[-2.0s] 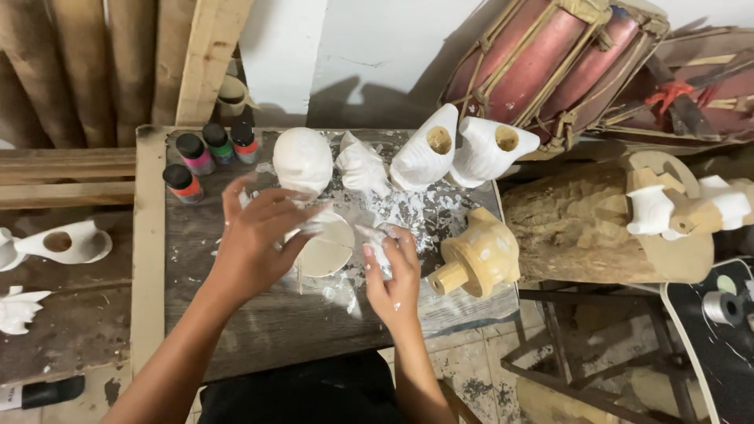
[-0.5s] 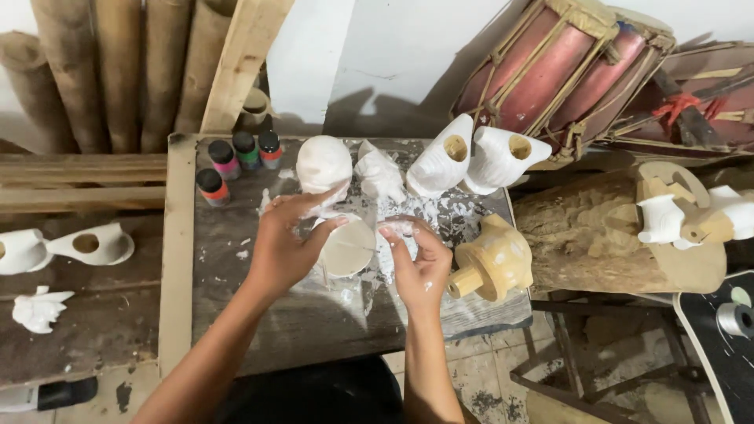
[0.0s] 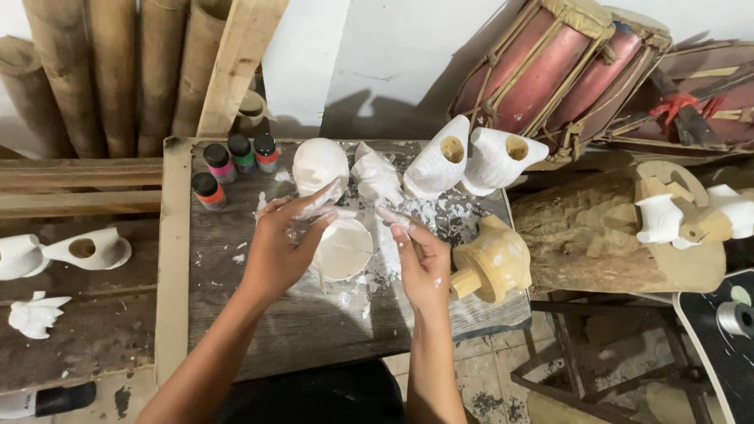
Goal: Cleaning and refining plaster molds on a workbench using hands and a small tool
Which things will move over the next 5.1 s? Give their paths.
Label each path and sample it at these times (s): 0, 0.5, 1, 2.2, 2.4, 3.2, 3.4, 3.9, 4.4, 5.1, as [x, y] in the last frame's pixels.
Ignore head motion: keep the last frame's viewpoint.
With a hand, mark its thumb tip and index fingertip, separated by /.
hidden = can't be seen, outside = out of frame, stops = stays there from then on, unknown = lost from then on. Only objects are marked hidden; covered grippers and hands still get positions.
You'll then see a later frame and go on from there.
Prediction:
left hand: [334, 217]/[335, 185] [353, 239]/[343, 192] [341, 223]/[344, 196] [338, 233]/[340, 199] [330, 233]/[332, 189] [343, 244]/[331, 202] [338, 240]/[335, 203] [350, 256]/[336, 201] [343, 231]/[343, 184] [343, 231]/[327, 208]
right hand: [393, 226]/[383, 214] [378, 230]/[393, 223] [414, 217]/[406, 206] [364, 234]/[378, 220] [384, 229]/[386, 224] [375, 239]/[382, 235] [381, 242]/[384, 237] [367, 243]/[379, 236] [402, 236]/[396, 233] [387, 277]/[382, 250]

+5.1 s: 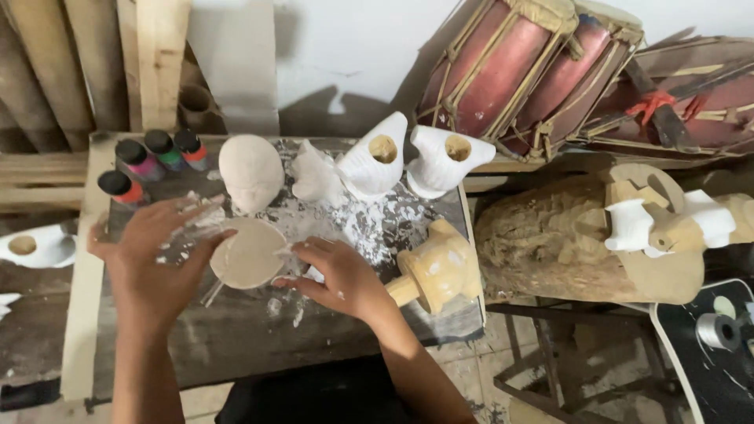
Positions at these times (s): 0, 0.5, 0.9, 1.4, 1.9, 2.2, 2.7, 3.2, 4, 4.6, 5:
small round cup of white plaster: [249, 252] [246, 252] [295, 243] [310, 244] stops
thin plaster-coated brush: [320, 254] [320, 254] [320, 254] [336, 257] [335, 252] [333, 254] [379, 250] [399, 232] [423, 194] [415, 180] [409, 189]
left hand: [228, 234]/[207, 208] [213, 239]/[208, 197] [269, 237]/[243, 191] [283, 231]/[273, 186] [276, 236]/[259, 184] [279, 245]/[254, 182] [274, 239]/[259, 191] [259, 236]/[249, 200] [255, 234]/[251, 204] [263, 240]/[254, 215] [268, 238]/[267, 210]
right hand: [280, 285]/[283, 255] [293, 265]/[285, 252] [335, 262]/[331, 258] [337, 260]/[340, 262] [329, 252]/[331, 250] [323, 253]/[319, 253] [387, 255]/[386, 267] [431, 235]/[427, 231] [459, 196]/[453, 195] [478, 190]/[479, 200] [468, 197]/[458, 191]

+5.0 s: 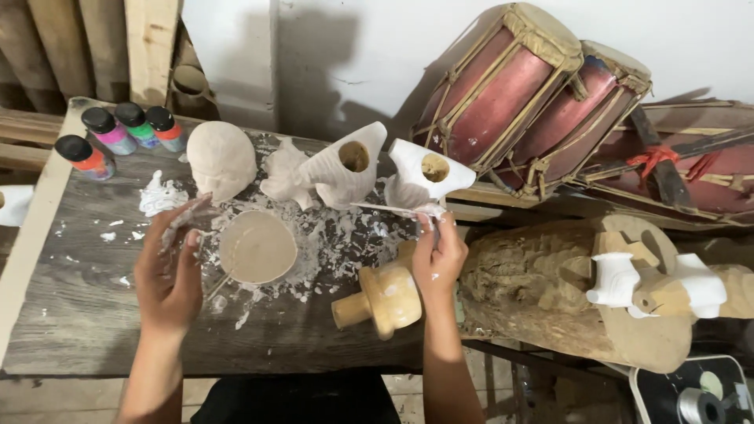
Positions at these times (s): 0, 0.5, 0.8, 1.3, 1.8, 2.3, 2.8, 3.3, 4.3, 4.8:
thin plaster-coated brush: [392, 208] [400, 191] [391, 200] [388, 196] [380, 207] [389, 200] [377, 210] [388, 208] [379, 215] [392, 207]
left hand: [192, 233]/[199, 203] [180, 244]/[200, 209] [179, 244]/[205, 206] [183, 250]/[191, 203] [186, 242]/[194, 191] [180, 245]/[186, 193] [174, 239]/[184, 185] [161, 218]/[191, 174] [149, 222]/[200, 203] [149, 215]/[199, 196]
right hand: [432, 224]/[422, 217] [453, 208]/[442, 208] [431, 209]/[426, 205] [432, 209]/[426, 202] [411, 214]/[407, 227] [429, 216]/[424, 214] [411, 221]/[406, 224] [420, 219]/[416, 223] [400, 229]/[398, 242] [428, 230]/[424, 236]

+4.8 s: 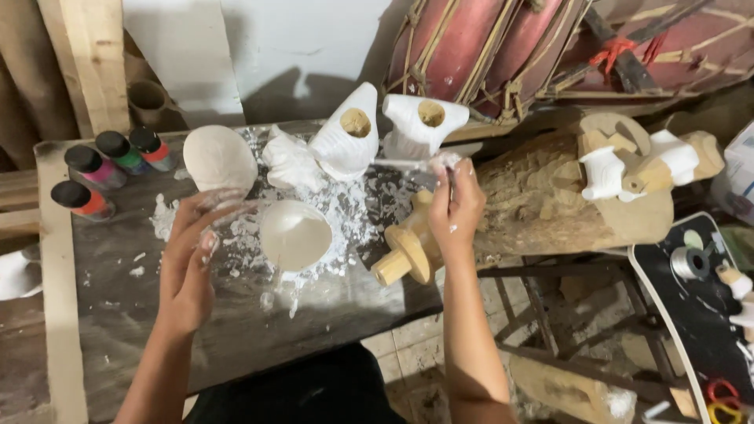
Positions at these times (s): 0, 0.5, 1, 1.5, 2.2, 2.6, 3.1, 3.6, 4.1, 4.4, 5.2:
thin plaster-coated brush: [406, 163] [409, 153] [408, 160] [413, 149] [413, 147] [412, 150] [411, 153] [403, 153] [368, 146] [390, 176] [364, 129]
left hand: [206, 229]/[241, 200] [219, 232]/[258, 208] [235, 224]/[262, 198] [251, 225]/[271, 194] [257, 221]/[277, 193] [259, 220]/[278, 193] [258, 215]/[281, 186] [254, 207]/[224, 181] [231, 249]/[223, 232] [232, 256]/[215, 235] [228, 262]/[223, 250]
right hand: [446, 174]/[444, 181] [444, 166]/[432, 163] [449, 167]/[439, 167] [446, 151]/[442, 161] [441, 147]/[437, 156] [443, 152]/[443, 165] [439, 156]/[436, 164] [431, 154]/[424, 160] [403, 150]/[399, 157] [422, 182]/[418, 184] [404, 133]/[403, 147]

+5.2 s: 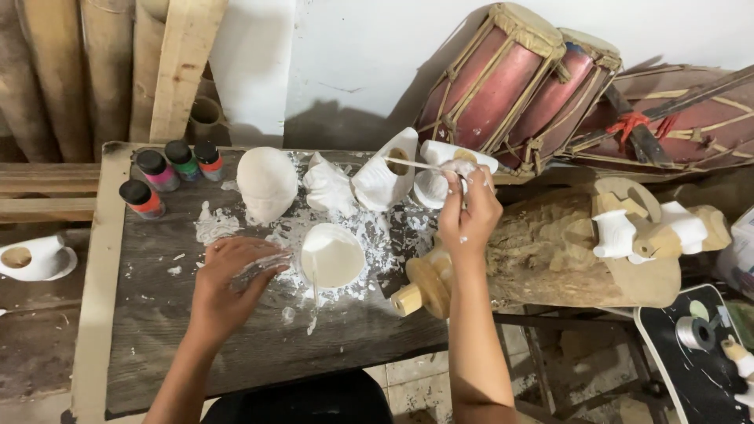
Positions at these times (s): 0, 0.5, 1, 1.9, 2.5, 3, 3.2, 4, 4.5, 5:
thin plaster-coated brush: [421, 165] [421, 148] [421, 157] [418, 156] [427, 159] [420, 159] [426, 176] [427, 198] [400, 164] [414, 195]
left hand: [282, 267]/[282, 255] [297, 255]/[290, 235] [312, 253]/[299, 233] [314, 248]/[307, 234] [326, 244]/[317, 225] [335, 251]/[317, 217] [330, 245]/[314, 213] [312, 242]/[297, 202] [311, 242]/[300, 200] [306, 247]/[297, 211]
right hand: [457, 173]/[453, 185] [450, 149]/[450, 165] [448, 156]/[447, 169] [452, 155]/[446, 160] [455, 159]/[448, 162] [452, 159]/[443, 161] [459, 180]/[451, 178] [458, 207]/[453, 206] [433, 168]/[426, 170] [442, 206]/[437, 203]

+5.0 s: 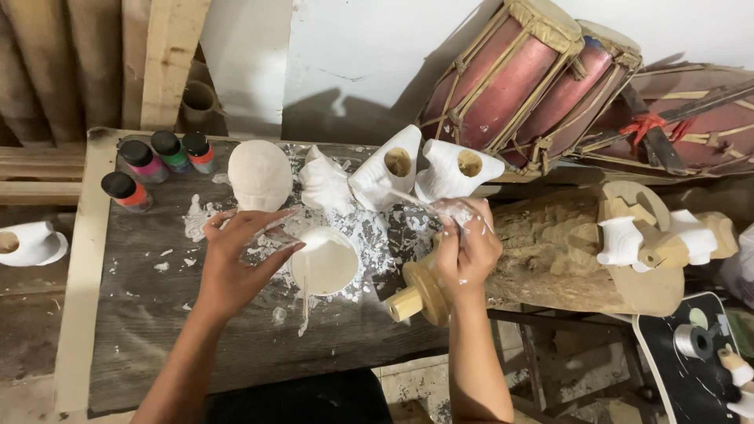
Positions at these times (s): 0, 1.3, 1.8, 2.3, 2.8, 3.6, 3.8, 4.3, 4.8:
thin plaster-coated brush: [416, 201] [409, 215] [400, 224] [381, 224] [387, 236] [341, 274] [363, 272] [483, 219] [470, 221]
left hand: [300, 252]/[291, 214] [280, 239]/[280, 199] [287, 246]/[279, 204] [283, 245]/[282, 221] [283, 257]/[279, 225] [272, 255]/[282, 226] [275, 257]/[285, 228] [282, 264]/[281, 228] [281, 253]/[276, 229]
right hand: [446, 215]/[440, 211] [442, 230]/[435, 230] [436, 243]/[429, 243] [406, 254]/[394, 247] [417, 254]/[411, 281] [375, 292]/[366, 278] [420, 292]/[412, 285] [530, 255]/[516, 254] [496, 238]/[488, 242]

